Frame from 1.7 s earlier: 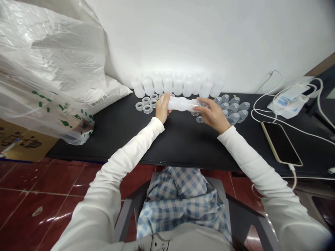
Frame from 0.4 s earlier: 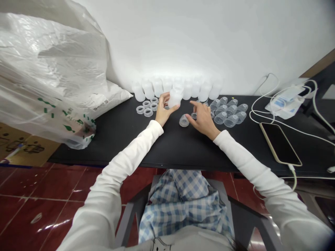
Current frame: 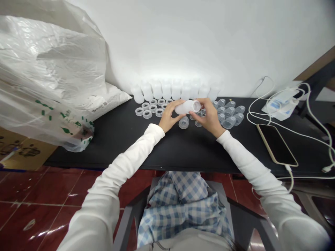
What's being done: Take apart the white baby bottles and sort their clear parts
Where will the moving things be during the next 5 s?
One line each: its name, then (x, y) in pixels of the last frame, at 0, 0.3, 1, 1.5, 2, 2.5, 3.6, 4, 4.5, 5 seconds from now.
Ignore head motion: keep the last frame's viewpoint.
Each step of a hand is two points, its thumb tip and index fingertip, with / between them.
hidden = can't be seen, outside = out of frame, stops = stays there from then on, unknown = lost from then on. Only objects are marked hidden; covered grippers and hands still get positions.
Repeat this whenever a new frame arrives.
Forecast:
white baby bottle: (187, 107) (253, 71) (223, 91) stops
clear dome bottle cap: (184, 122) (184, 121) (182, 118) (190, 113) (195, 112) (188, 111) (218, 119) (218, 122) stops
clear screw ring: (184, 125) (184, 123) (188, 116) (183, 112) (186, 112) (178, 114) (178, 112) (178, 112) (183, 111) (186, 113)
clear silicone nipple: hidden hidden hidden hidden hidden (180, 114) (182, 111) (182, 111) (186, 111) (189, 113)
left hand: (187, 114)/(184, 102) (189, 127)/(187, 113) (189, 124)/(187, 114) (190, 120)/(184, 106) (185, 109)/(181, 116) (180, 102)/(175, 113) (180, 106)/(178, 111) (180, 106)/(177, 111) (185, 109)/(181, 112) (191, 111)/(184, 114)
right hand: (191, 109)/(195, 100) (241, 74)/(252, 70) unknown

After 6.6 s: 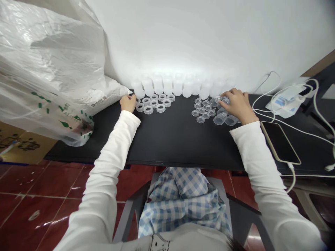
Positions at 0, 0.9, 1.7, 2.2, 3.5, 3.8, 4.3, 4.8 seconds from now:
clear screw ring: (167, 103) (167, 103) (167, 103) (167, 103) (180, 108) (181, 108) (178, 107) (179, 106)
clear silicone nipple: (195, 113) (195, 113) (195, 113) (195, 113) (195, 113) (193, 111) (188, 107) (191, 109)
left hand: (133, 97)/(135, 100) (147, 95)/(149, 92) (180, 111)/(181, 107) (180, 112)/(181, 108) (180, 112)/(183, 108) (181, 113)/(181, 107) (180, 102)/(176, 106) (177, 99)/(177, 105)
right hand: (219, 99)/(221, 97) (216, 97)/(215, 98) (190, 111)/(190, 111) (190, 107)/(189, 104) (199, 101)/(202, 101) (195, 108)/(192, 108) (191, 114)/(183, 106) (191, 111)/(188, 108)

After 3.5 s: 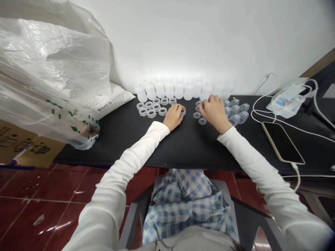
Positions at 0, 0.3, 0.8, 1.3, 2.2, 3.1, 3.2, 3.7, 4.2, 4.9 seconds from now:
clear silicone nipple: (197, 115) (195, 113) (190, 109) (192, 112) (185, 111) (184, 112) (185, 113) stops
left hand: (182, 115)/(185, 110) (183, 116)/(183, 110) (181, 105)/(178, 109) (178, 102)/(179, 108) (187, 106)/(184, 105) (186, 108)/(185, 107) stops
right hand: (200, 104)/(203, 104) (196, 111)/(193, 110) (193, 117)/(184, 109) (193, 113)/(189, 111) (185, 106)/(188, 102) (184, 107)/(184, 111) (185, 108)/(185, 111) (183, 108)/(186, 112) stops

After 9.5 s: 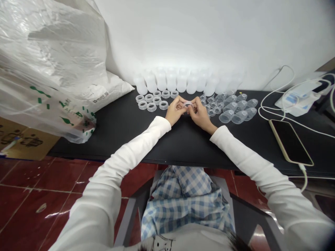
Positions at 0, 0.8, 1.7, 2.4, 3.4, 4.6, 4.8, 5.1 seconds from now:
clear screw ring: (188, 105) (188, 105) (189, 104) (190, 106) (189, 104) (245, 84) (240, 84) (230, 85)
clear silicone nipple: (188, 108) (188, 108) (188, 109) (190, 109) (191, 105) (247, 82) hidden hidden
right hand: (186, 105)/(189, 107) (188, 103)/(190, 106) (187, 103)/(191, 108) (186, 104)/(192, 109) (192, 102)/(194, 102) (249, 78)/(248, 72) (242, 75)/(247, 63) (242, 75)/(245, 72)

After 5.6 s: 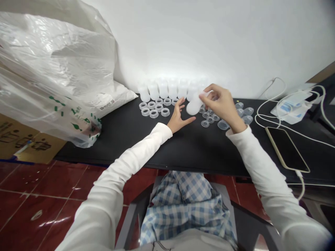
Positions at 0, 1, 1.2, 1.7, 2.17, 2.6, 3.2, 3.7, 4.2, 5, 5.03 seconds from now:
white baby bottle: (197, 103) (188, 110) (185, 110) (182, 110) (185, 111) (182, 110) stops
clear screw ring: (208, 97) (204, 104) (201, 109) (196, 110) (199, 111) (196, 111) (196, 113) (193, 114) (197, 111) stops
clear silicone nipple: hidden (208, 103) (206, 108) (202, 110) (204, 111) (201, 111) (202, 113) (199, 114) (204, 111) stops
left hand: (196, 119)/(185, 99) (191, 116)/(185, 105) (185, 103)/(180, 106) (182, 99)/(179, 108) (185, 107)/(178, 106) (179, 99)/(177, 107) (181, 102)/(175, 106) (178, 99)/(175, 109) (183, 101)/(176, 106) (180, 101)/(175, 107) (180, 101)/(175, 106)
right hand: (196, 95)/(201, 95) (200, 107)/(205, 97) (197, 112)/(201, 100) (194, 116)/(194, 109) (197, 108)/(199, 109) (192, 119)/(194, 109) (193, 120)/(195, 111) (191, 121)/(190, 113) (195, 113)/(196, 107) (193, 115)/(193, 111) (193, 115)/(193, 111)

